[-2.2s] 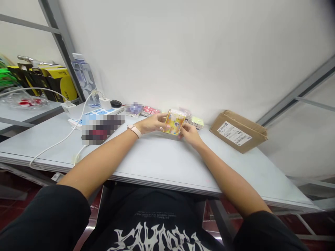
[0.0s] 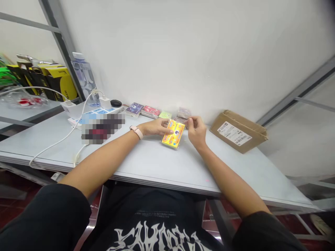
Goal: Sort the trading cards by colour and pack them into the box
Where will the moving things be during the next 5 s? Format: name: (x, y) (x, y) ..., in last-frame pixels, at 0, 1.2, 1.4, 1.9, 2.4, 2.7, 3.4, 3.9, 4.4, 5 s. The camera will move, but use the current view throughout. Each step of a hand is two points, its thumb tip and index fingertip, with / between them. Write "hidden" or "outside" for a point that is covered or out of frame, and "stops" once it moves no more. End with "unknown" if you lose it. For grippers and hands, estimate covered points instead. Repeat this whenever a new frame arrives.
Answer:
left hand: (176, 134)/(177, 128) (173, 136)/(177, 132) (173, 137)/(177, 134) (172, 137)/(175, 134) (171, 137)/(175, 134) (170, 137)/(175, 133) (167, 142)/(174, 136) (167, 142)/(173, 137) (169, 139)/(174, 135) (170, 137)/(175, 133)
right hand: (188, 118)/(187, 121) (179, 125)/(178, 124) (180, 124)/(180, 120) (178, 123)/(182, 130) (185, 119)/(184, 125) (184, 122)/(183, 126) (180, 132)/(182, 133) (179, 134)/(179, 134) (182, 130)/(181, 129) (186, 127)/(186, 126)

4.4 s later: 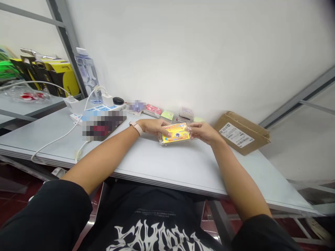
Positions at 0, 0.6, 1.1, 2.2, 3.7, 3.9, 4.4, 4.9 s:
yellow card pack: (175, 133) (179, 130) (179, 131) (186, 126) (169, 139) stops
clear plastic sleeve: (174, 134) (174, 133) (173, 134) (169, 132) (168, 109) (173, 111) (177, 123) (173, 123)
left hand: (172, 138)/(176, 134) (173, 137)/(177, 132) (171, 138)/(178, 133) (169, 136)/(175, 132) (168, 114)/(167, 111) (170, 118)/(169, 114) (171, 128)/(173, 124) (172, 120)/(173, 120)
right hand: (185, 129)/(184, 129) (188, 127)/(188, 126) (188, 127)/(187, 126) (194, 124)/(193, 125) (175, 138)/(180, 141) (180, 128)/(185, 134) (197, 115)/(195, 116) (185, 120)/(186, 125)

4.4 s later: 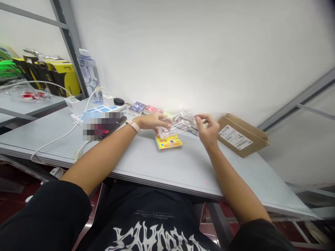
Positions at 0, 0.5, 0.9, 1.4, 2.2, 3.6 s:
clear plastic sleeve: (177, 124) (173, 124) (176, 117) (174, 117) (177, 114) (175, 117)
left hand: (171, 129)/(174, 125) (172, 121)/(173, 122) (170, 126)/(175, 110) (179, 124)/(176, 109) (179, 127)/(177, 110) (181, 125)/(177, 109)
right hand: (197, 117)/(195, 118) (185, 122)/(186, 127) (187, 119)/(189, 123) (185, 122)/(186, 124) (189, 107)/(194, 109) (181, 124)/(184, 122)

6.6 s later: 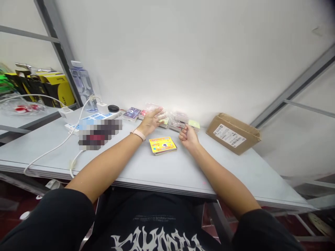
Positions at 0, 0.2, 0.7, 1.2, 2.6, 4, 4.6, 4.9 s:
clear plastic sleeve: (166, 117) (165, 116) (171, 115) (165, 115) (164, 114) (172, 117) (169, 123) (169, 126)
left hand: (163, 108)/(161, 109) (162, 107)/(161, 109) (161, 105)/(160, 110) (160, 104)/(160, 109) (157, 103)/(160, 107) (165, 111)/(166, 112) (165, 118)/(162, 115) (163, 120)/(159, 115)
right hand: (184, 123)/(187, 128) (186, 121)/(189, 128) (196, 95)/(196, 105) (182, 90)/(183, 97) (183, 80)/(180, 94) (187, 100)/(190, 105) (176, 125)/(177, 127) (176, 131)/(178, 131)

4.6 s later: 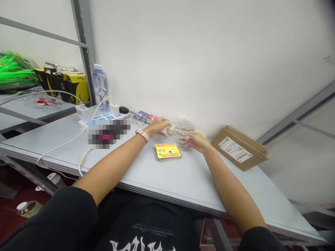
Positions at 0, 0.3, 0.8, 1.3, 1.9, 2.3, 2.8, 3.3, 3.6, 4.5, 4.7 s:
yellow card pack: (168, 151) (168, 151) (168, 151) (168, 151) (168, 151) (168, 151) (168, 151) (168, 151) (168, 151) (192, 133) (191, 138)
clear plastic sleeve: (177, 130) (176, 133) (174, 137) (172, 138) (173, 138) (174, 137) (174, 137) (177, 133) (172, 135) stops
left hand: (173, 125)/(171, 121) (171, 126)/(168, 121) (170, 129)/(168, 126) (168, 132)/(167, 129) (171, 133)/(167, 130) (170, 143)/(172, 129) (167, 143)/(172, 132) (165, 140)/(170, 128) (165, 139)/(169, 127) (164, 141)/(167, 130) (164, 142)/(168, 131)
right hand: (183, 133)/(184, 134) (182, 138)/(185, 139) (181, 142)/(182, 140) (181, 142)/(182, 140) (181, 140)/(180, 139) (182, 138)/(181, 135) (182, 136)/(181, 135) (190, 135)/(191, 139) (182, 152)/(178, 143) (196, 141)/(196, 134) (195, 145)/(194, 138)

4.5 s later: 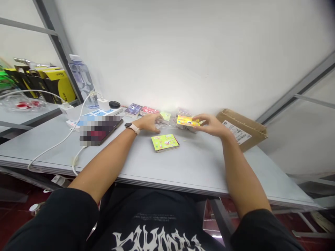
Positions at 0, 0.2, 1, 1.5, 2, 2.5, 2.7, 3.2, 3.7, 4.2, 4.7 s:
yellow card pack: (188, 121) (188, 126) (172, 128) (169, 127) (165, 128) stops
green card pack: (164, 142) (164, 142) (164, 142) (164, 142) (164, 142) (164, 142) (164, 142) (164, 142) (166, 144) (179, 120) (182, 127)
left hand: (160, 132)/(163, 120) (160, 133)/(163, 121) (162, 135)/(165, 124) stops
right hand: (192, 128)/(192, 121) (192, 132)/(191, 126) (175, 135)/(176, 126) (171, 133)/(178, 126) (171, 133)/(171, 128) (172, 127)/(175, 120) (174, 126)/(172, 121) (175, 137)/(175, 134) (175, 150)/(168, 137) (184, 129)/(185, 118) (187, 133)/(187, 125)

